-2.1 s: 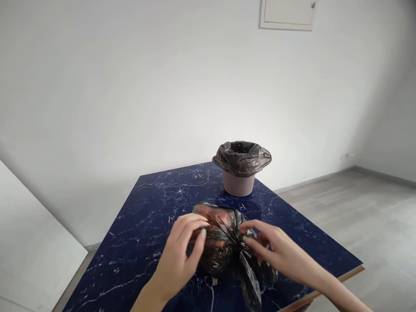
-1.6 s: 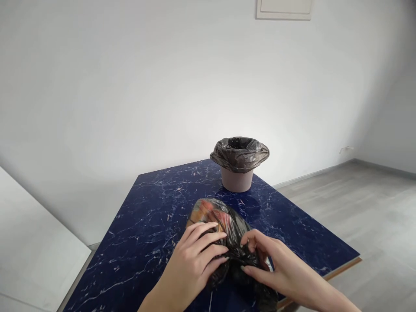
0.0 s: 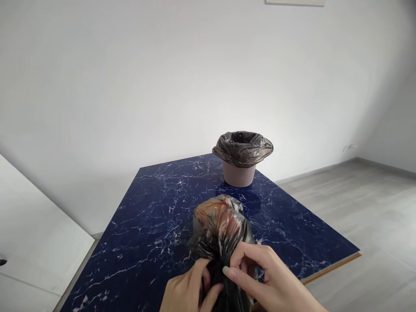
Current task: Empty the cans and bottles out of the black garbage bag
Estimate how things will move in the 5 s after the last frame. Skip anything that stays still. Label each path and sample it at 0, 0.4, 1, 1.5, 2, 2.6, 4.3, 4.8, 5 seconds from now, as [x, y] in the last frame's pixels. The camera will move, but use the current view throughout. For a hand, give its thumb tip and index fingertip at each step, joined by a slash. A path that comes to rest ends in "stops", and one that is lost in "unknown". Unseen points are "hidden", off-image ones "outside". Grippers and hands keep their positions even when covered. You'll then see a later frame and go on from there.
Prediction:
black garbage bag: [222, 238] [218, 244] [200, 241] [197, 250] [200, 241] [199, 237] [206, 235] [208, 231] [210, 227]
orange soda can: hidden hidden hidden hidden hidden [130, 220] [110, 230] stops
right hand: [225, 269]/[236, 282] [256, 249]/[266, 268] [234, 277]/[219, 249] [241, 220]/[238, 216] [219, 203]/[221, 207] [238, 187]/[239, 195] [238, 187]/[240, 196] [245, 184]/[246, 192] [251, 182]/[252, 190]

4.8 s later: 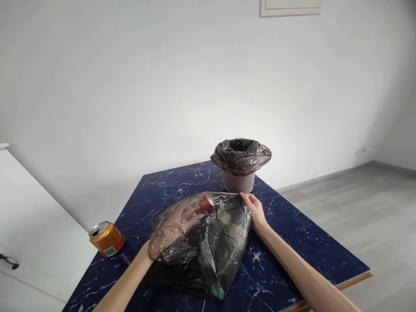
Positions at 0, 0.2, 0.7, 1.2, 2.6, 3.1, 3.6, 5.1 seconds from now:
orange soda can: hidden [158, 228] [132, 209] [126, 222] stops
clear plastic bottle with teal cap: hidden hidden hidden hidden hidden [164, 248] [73, 282] [84, 264]
left hand: [198, 218]/[200, 202] [163, 236]/[161, 212] [137, 206]/[128, 199] [134, 213]/[124, 212] unknown

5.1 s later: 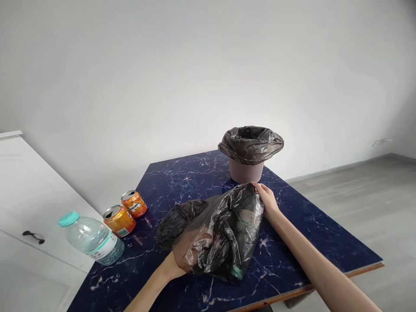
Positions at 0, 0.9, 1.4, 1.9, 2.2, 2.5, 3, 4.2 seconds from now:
black garbage bag: [216, 231] [216, 243] [216, 232] [219, 233] [218, 236] [217, 237] [217, 238] [219, 244]
clear plastic bottle with teal cap: hidden hidden [199, 253] [127, 242] [134, 223] [134, 223] [132, 221] [131, 219]
right hand: [251, 182]/[257, 191] [251, 181]/[257, 190] [255, 180]/[260, 189] [258, 182]/[262, 188] [256, 182]/[260, 189] [256, 183]/[261, 190] [256, 182]/[260, 190] [252, 260]/[248, 239]

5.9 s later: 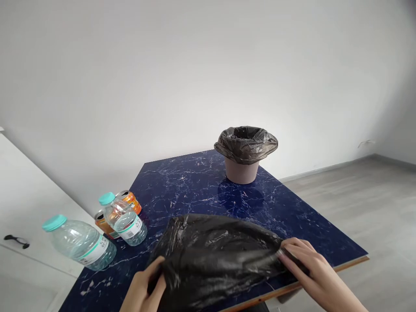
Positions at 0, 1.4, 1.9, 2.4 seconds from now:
black garbage bag: [218, 258] [218, 247] [229, 257] [246, 242]
right hand: [281, 257]/[276, 262] outside/[200, 278] [248, 273]/[235, 262] unknown

